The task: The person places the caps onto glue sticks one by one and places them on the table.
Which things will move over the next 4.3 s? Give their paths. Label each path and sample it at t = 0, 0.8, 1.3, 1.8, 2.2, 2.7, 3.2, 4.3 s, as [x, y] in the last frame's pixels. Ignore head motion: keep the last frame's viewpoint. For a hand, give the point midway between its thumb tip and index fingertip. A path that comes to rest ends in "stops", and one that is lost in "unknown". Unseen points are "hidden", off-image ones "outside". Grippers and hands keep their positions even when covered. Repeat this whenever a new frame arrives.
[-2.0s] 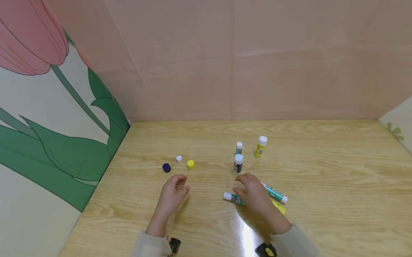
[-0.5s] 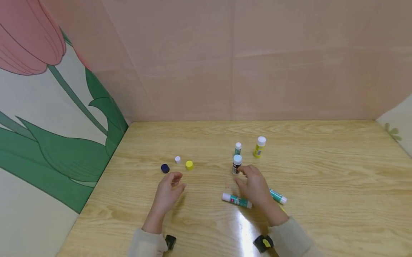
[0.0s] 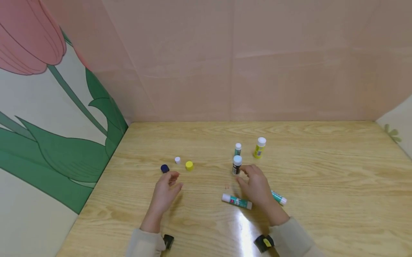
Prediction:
left hand: [191, 178] [185, 174] [183, 172] [181, 171] [178, 170] [176, 170] [176, 168] [174, 166]

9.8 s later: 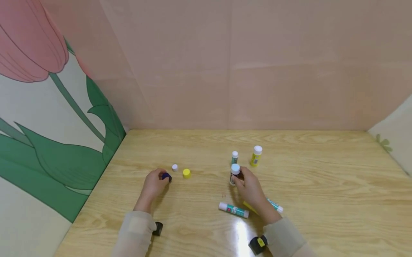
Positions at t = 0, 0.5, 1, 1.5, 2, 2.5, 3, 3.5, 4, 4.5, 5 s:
dark blue cap: [167, 177] [173, 177] [176, 178] [176, 179] [181, 179] [182, 179] [184, 179] [186, 179] [187, 179] [189, 181] [191, 181]
dark blue glue stick: [234, 175] [234, 175] [234, 177] [233, 179] [234, 181] [233, 182] [233, 183] [232, 185] stops
left hand: [178, 175] [183, 175] [187, 175] [186, 176] [191, 176] [193, 176] [195, 177] [196, 177] [197, 177] [198, 178] [200, 179]
right hand: [244, 173] [244, 174] [242, 176] [242, 178] [243, 180] [241, 181] [241, 183] [240, 185] stops

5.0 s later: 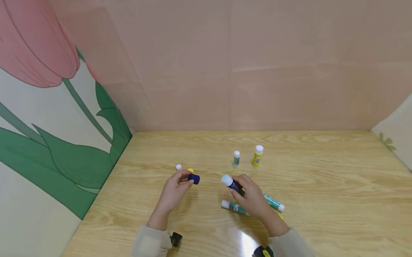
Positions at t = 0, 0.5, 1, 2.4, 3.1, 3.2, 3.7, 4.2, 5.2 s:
dark blue cap: [194, 179] [198, 180] [201, 182] [207, 184] [210, 185] [211, 185] [212, 185] [214, 186] [217, 189]
dark blue glue stick: [234, 186] [234, 186] [233, 188] [231, 190] [230, 192] stops
left hand: [203, 177] [208, 178] [210, 180] [216, 182] [219, 183] [219, 183] [221, 184] [222, 184] [225, 186]
right hand: [241, 185] [241, 186] [240, 188] [237, 190] [237, 191] [237, 191] [236, 193] stops

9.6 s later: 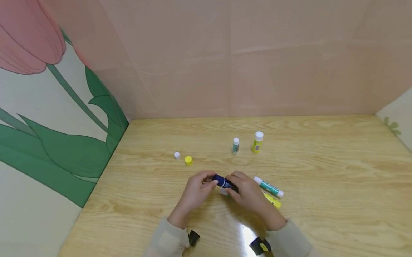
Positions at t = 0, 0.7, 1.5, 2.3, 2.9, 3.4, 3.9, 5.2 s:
left hand: [228, 177] [228, 177] [228, 176] [226, 174] [219, 174] [215, 174] [211, 173] [203, 166]

